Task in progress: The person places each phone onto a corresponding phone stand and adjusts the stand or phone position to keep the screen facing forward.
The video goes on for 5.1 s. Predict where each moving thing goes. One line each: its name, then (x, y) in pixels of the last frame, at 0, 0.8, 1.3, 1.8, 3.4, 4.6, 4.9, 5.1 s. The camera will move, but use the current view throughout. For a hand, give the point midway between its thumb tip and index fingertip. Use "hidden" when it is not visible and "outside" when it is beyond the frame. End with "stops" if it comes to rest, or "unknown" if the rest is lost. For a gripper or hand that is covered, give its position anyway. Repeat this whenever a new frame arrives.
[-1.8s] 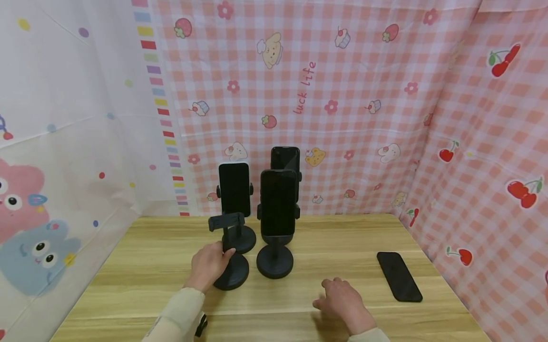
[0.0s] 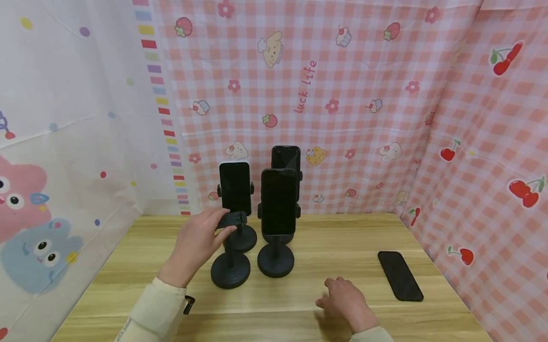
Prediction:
black smartphone: (401, 276) (401, 276) (401, 276) (401, 276) hidden (396, 278) (388, 276) (380, 272)
left hand: (234, 219) (234, 218) (234, 217) (234, 213) (213, 230) (211, 235) stops
right hand: (318, 289) (319, 289) (331, 281) (357, 269) unknown

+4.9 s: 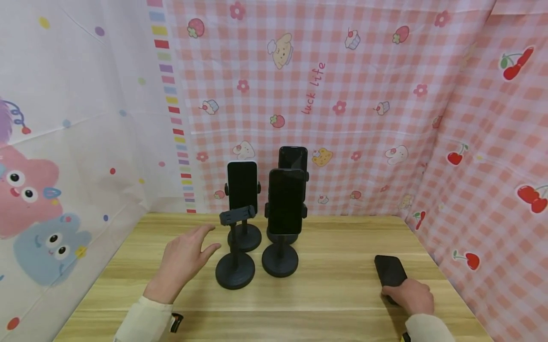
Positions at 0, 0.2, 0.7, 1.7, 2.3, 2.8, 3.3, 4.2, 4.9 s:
black smartphone: (393, 278) (385, 274) (365, 264) (349, 235) (345, 225) (336, 217) (316, 217) (268, 223) (233, 220)
left hand: (219, 233) (219, 233) (221, 233) (222, 234) (222, 230) (223, 221) (227, 217) (229, 217) (222, 220)
right hand: (388, 287) (379, 283) (359, 277) (346, 250) (342, 241) (334, 233) (316, 233) (270, 237) (236, 235)

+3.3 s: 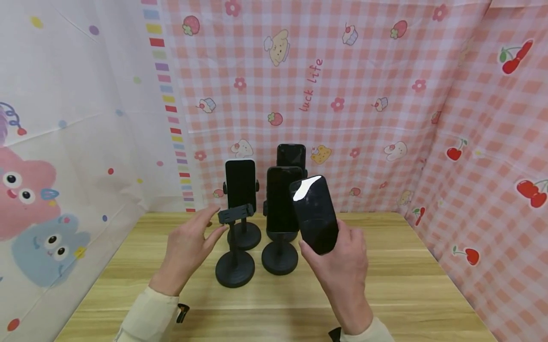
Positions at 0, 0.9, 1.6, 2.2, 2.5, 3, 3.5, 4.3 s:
black smartphone: (314, 215) (265, 221) (231, 219) (231, 214) stops
right hand: (314, 231) (269, 235) (235, 234) (234, 227) stops

